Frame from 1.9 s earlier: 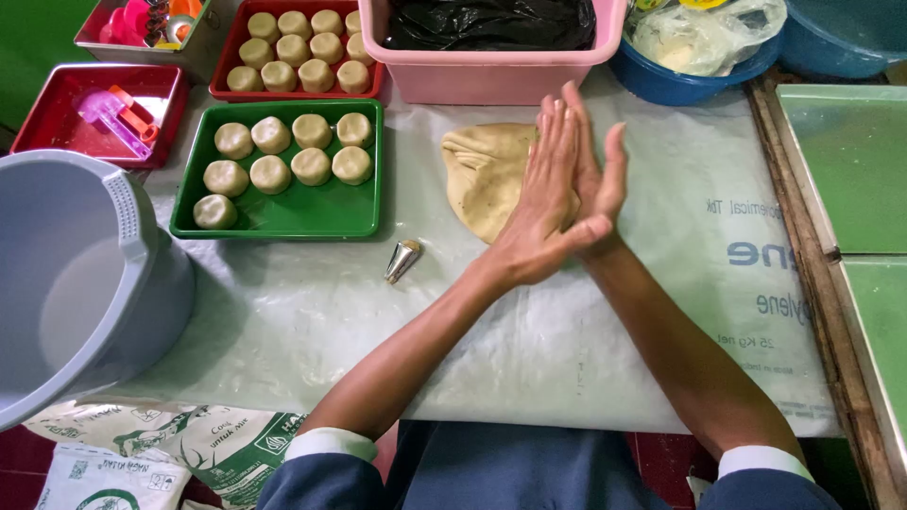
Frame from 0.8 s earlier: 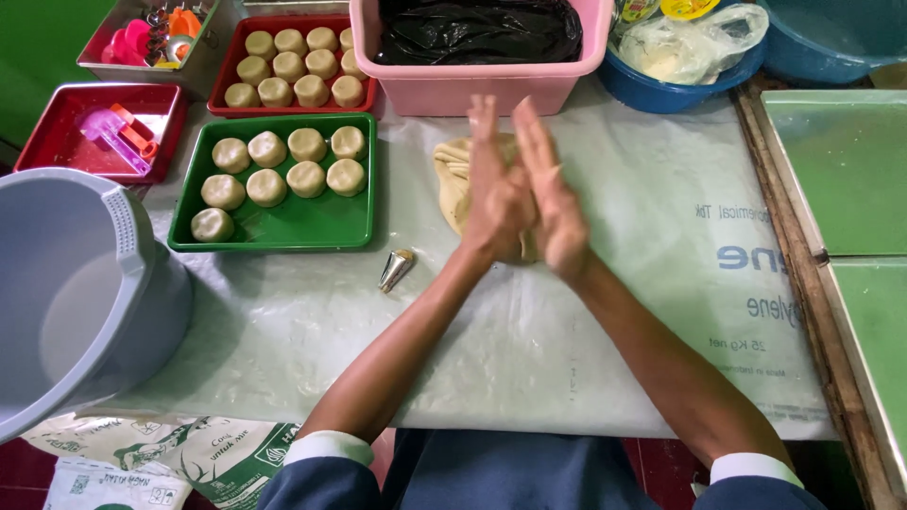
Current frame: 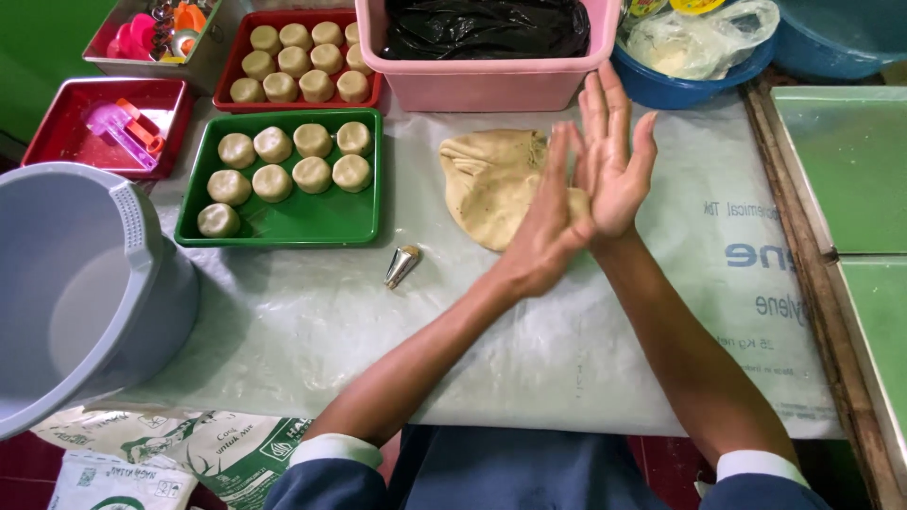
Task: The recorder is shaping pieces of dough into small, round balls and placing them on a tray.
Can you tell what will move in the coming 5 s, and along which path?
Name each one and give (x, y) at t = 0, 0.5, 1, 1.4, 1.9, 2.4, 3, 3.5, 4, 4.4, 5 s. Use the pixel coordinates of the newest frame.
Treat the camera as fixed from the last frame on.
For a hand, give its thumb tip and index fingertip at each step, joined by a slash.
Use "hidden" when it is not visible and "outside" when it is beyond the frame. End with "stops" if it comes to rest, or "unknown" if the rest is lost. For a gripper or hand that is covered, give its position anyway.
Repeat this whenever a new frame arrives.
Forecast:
small round dough ball: (577, 204) (549, 196) (546, 173) (521, 167) (527, 178) (523, 169) (534, 180) (537, 173) (536, 190) (539, 177) (532, 188)
left hand: (589, 221)/(566, 130) (553, 190)/(527, 111) (569, 175)/(527, 120) (532, 153)/(511, 128) (541, 173)/(511, 133) (542, 174)/(521, 131) (545, 180)/(514, 129) (544, 184)/(516, 117) (544, 179)/(522, 130) (551, 194)/(522, 129) (552, 195)/(524, 132)
right hand: (652, 124)/(600, 63) (613, 151)/(575, 77) (619, 136)/(593, 109) (503, 198)/(515, 154) (509, 196)/(511, 157) (517, 199)/(509, 137) (507, 198)/(513, 160) (514, 200)/(510, 146) (505, 207)/(503, 169) (517, 203)/(517, 166) (511, 207)/(512, 169)

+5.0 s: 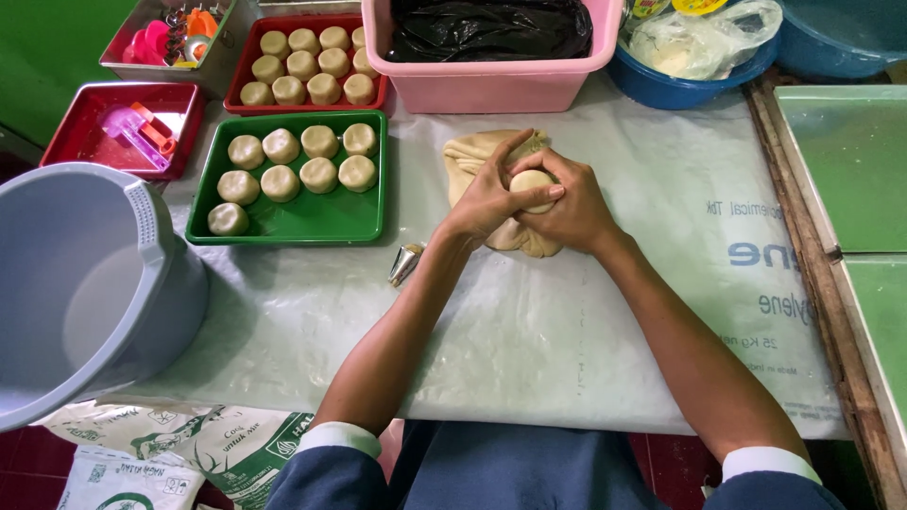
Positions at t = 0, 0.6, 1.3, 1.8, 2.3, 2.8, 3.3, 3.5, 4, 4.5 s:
left hand: (553, 196)/(525, 134) (551, 200)/(524, 128) (551, 176)/(523, 134) (557, 186)/(525, 131) (547, 189)/(520, 129) (553, 186)/(524, 132) (539, 163)/(513, 127) (541, 165)/(520, 136) (552, 175)/(527, 143) (553, 177)/(531, 139)
right hand: (512, 208)/(513, 171) (515, 211)/(513, 171) (512, 204)/(518, 174) (517, 200)/(520, 171) (514, 200)/(510, 166) (514, 198)/(510, 154) (504, 204)/(511, 146) (503, 201)/(511, 166) (511, 203)/(512, 172) (519, 204)/(512, 147)

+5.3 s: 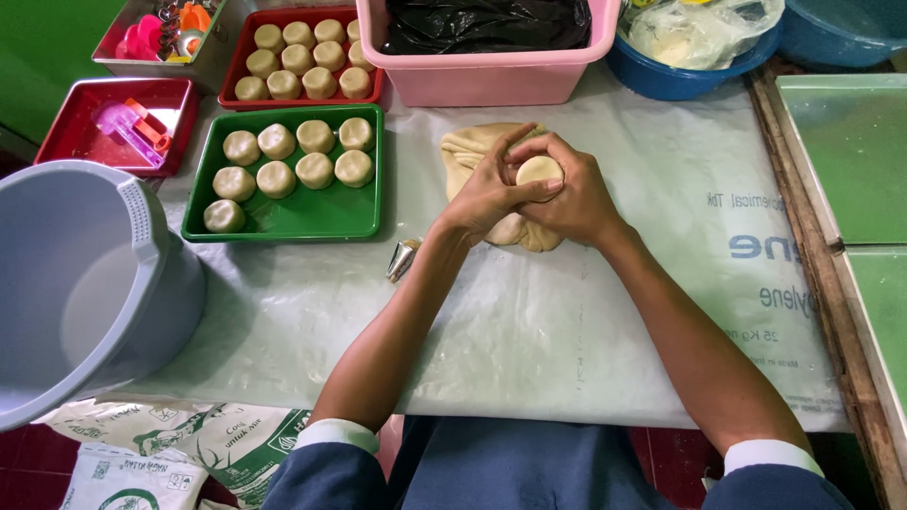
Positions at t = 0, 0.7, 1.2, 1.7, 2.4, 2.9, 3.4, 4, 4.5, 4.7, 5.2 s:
small round dough ball: (539, 176) (536, 176) (544, 171) (542, 176) (553, 116) (288, 218) (268, 220) (260, 227) stops
left hand: (549, 183)/(524, 127) (537, 152)/(517, 133) (553, 181)/(524, 133) (554, 187)/(521, 128) (502, 146)/(518, 145) (525, 156)/(517, 142) (531, 164)/(523, 143) (523, 156)/(535, 159) (514, 152)/(525, 177) stops
right hand: (510, 200)/(509, 156) (504, 198)/(506, 155) (515, 186)/(519, 160) (519, 198)/(513, 162) (544, 134)/(553, 86) (299, 239)/(279, 203) (279, 236)/(275, 211) (502, 107)/(495, 89) (510, 131)/(519, 128) (506, 137)/(515, 129) (507, 137)/(520, 136)

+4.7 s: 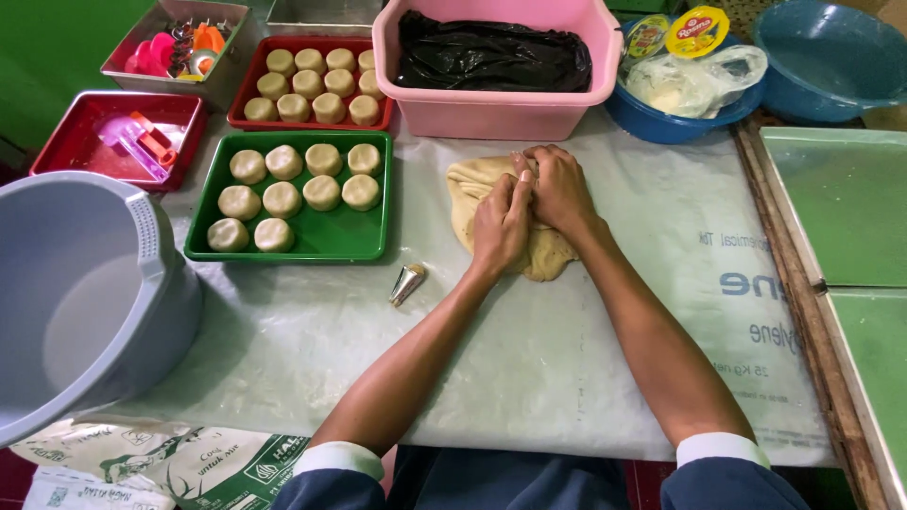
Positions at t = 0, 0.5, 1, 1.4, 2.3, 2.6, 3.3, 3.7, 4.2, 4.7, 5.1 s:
small lump of dough: hidden hidden hidden hidden hidden hidden (589, 146) (555, 162) (506, 187) (513, 205) (519, 204)
left hand: (528, 176)/(527, 203) (532, 172)/(530, 201) (533, 177)/(529, 201) (535, 179)/(530, 200) (531, 177)/(529, 201) (535, 177)/(531, 204) (536, 179)/(537, 205) (491, 155)/(500, 160) (511, 160)/(517, 146) (523, 171)/(536, 168) (516, 161)/(539, 176)
right hand: (517, 163)/(523, 157) (518, 163)/(529, 163) (548, 140)/(551, 163) (537, 146)/(551, 163) (527, 157)/(549, 184) (533, 151)/(553, 185) (606, 120)/(587, 160) (580, 125)/(553, 135) (507, 208)/(504, 182) (589, 129)/(559, 140) (568, 142)/(550, 159)

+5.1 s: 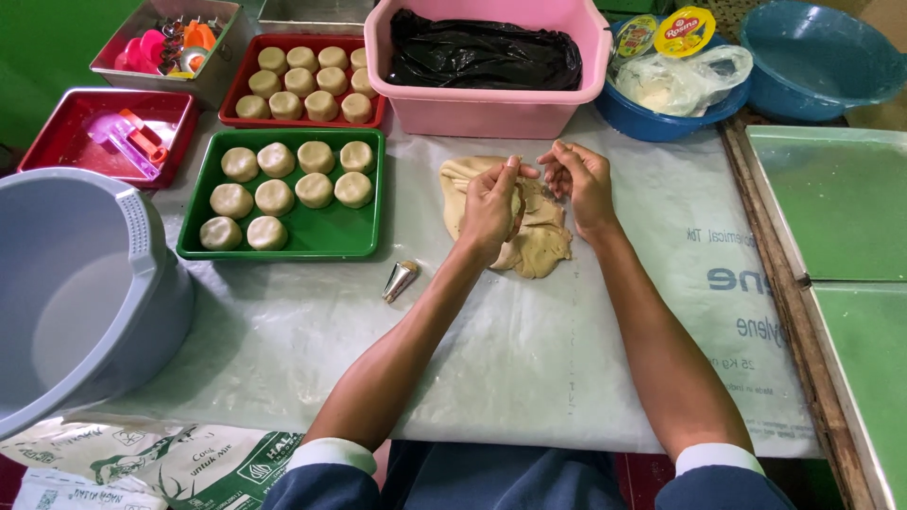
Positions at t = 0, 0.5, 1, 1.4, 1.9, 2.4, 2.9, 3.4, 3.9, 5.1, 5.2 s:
small lump of dough: (512, 203) (499, 188) (500, 191) (501, 190) (504, 193) (504, 198) (507, 191) (504, 192) (510, 194) (584, 173) (587, 175)
left hand: (508, 160)/(532, 175) (542, 180)/(527, 168) (531, 171)/(525, 197) (529, 159)/(523, 213) (493, 147)/(521, 215) (486, 155)/(515, 213) (496, 154)/(519, 205) (515, 170)/(522, 204) (513, 173)/(524, 199) (481, 150)/(523, 165) (476, 150)/(520, 168)
right hand: (560, 142)/(542, 159) (548, 153)/(538, 167) (548, 152)/(539, 169) (549, 148)/(538, 166) (502, 194)/(498, 180) (496, 183)/(497, 181) (503, 170)/(502, 170) (532, 161)/(528, 160) (523, 188)/(520, 170) (567, 128)/(550, 181) (569, 130)/(551, 184)

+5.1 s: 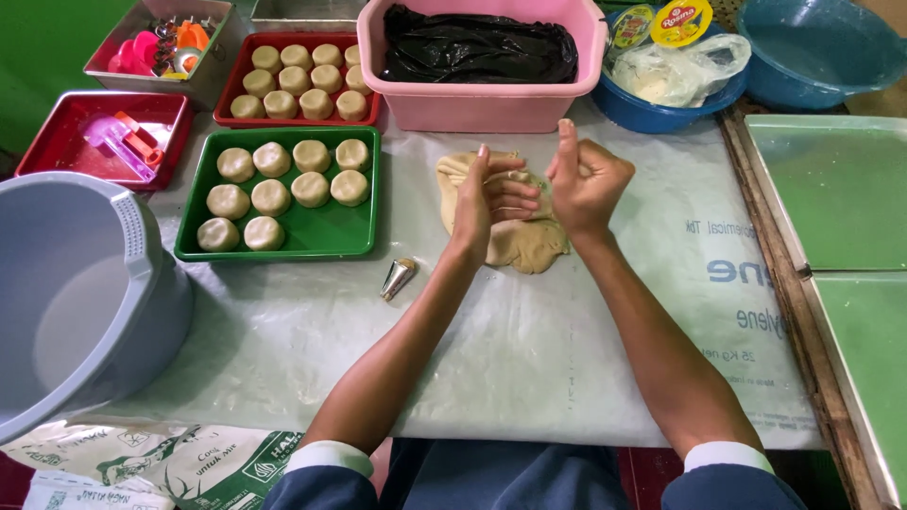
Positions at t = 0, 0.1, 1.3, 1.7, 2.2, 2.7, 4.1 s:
small lump of dough: (582, 170) (585, 172) (496, 199) hidden hidden hidden (495, 185)
left hand: (478, 148)/(522, 162) (474, 149)/(519, 165) (507, 157)/(518, 159) (497, 146)/(514, 178) (479, 142)/(489, 195) (440, 155)/(516, 166) (475, 147)/(504, 158)
right hand: (564, 125)/(548, 179) (567, 127)/(550, 182) (497, 186)/(495, 159) (546, 148)/(533, 149) (503, 173)/(500, 171) (473, 198)/(477, 163) (509, 185)/(485, 168)

